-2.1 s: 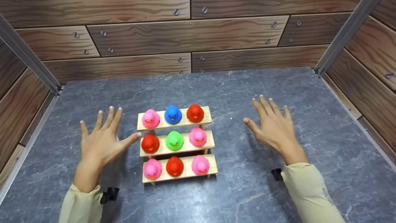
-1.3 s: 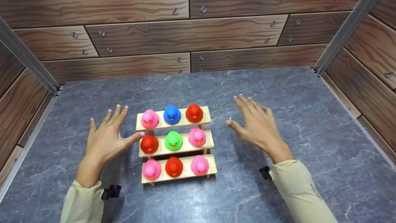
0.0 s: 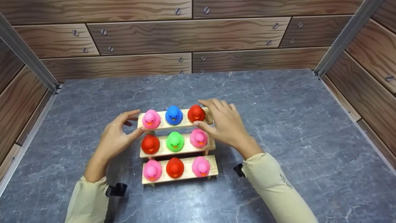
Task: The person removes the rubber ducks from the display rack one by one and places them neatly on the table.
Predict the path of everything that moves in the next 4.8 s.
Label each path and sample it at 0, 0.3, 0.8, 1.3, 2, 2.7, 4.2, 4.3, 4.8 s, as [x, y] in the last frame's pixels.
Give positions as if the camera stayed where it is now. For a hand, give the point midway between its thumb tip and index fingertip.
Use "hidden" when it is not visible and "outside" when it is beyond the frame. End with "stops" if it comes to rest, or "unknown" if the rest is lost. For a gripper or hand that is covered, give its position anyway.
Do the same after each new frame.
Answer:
red rubber duck: [196, 114] [196, 114] [196, 114] [202, 112] [223, 107] [234, 114] [228, 132] [227, 132] [225, 131]
right hand: [202, 115] [201, 115] [201, 117] [208, 115] [229, 110] [240, 117] [234, 134] [233, 134] [231, 132]

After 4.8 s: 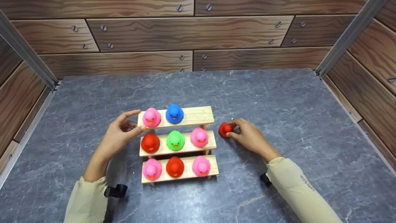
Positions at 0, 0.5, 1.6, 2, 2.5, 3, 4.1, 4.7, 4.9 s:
right hand: [232, 131] [232, 129] [236, 123] [238, 115] [234, 114] [215, 114] [182, 117] stops

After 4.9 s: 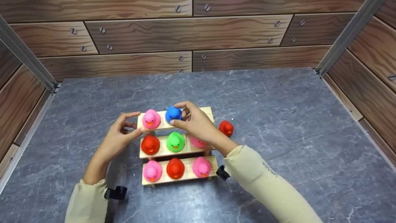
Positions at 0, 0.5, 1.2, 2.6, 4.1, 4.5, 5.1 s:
blue rubber duck: [174, 115] [174, 115] [188, 105] [234, 104] [241, 125] stops
right hand: [179, 118] [180, 118] [194, 109] [240, 108] [248, 127] stops

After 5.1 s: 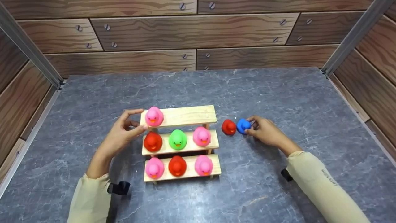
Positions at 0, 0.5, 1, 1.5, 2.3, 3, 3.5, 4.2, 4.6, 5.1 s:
right hand: [250, 129] [251, 129] [251, 122] [252, 112] [231, 104] [197, 109] [176, 114] [162, 116] [159, 119] [156, 121]

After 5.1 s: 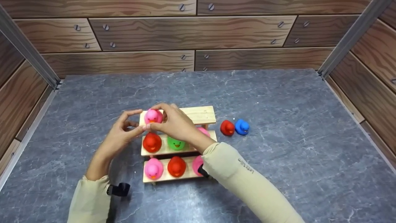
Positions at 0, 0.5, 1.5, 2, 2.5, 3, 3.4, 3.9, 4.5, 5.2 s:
pink rubber duck: [153, 117] [154, 117] [183, 108] [204, 104] [228, 100] [251, 104] [256, 111] [258, 120] [259, 126] [258, 126]
right hand: [156, 121] [157, 121] [189, 113] [210, 109] [232, 105] [254, 108] [260, 115] [262, 123] [263, 129] [262, 129]

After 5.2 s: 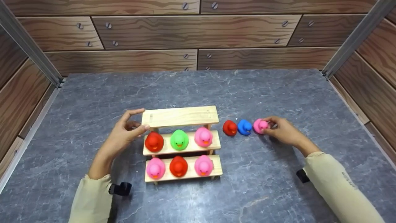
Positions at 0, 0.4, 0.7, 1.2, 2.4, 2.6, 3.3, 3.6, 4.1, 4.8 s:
right hand: [265, 129] [266, 130] [265, 131] [268, 126] [246, 134] [239, 137] [221, 138] [214, 141] [209, 141] [210, 142]

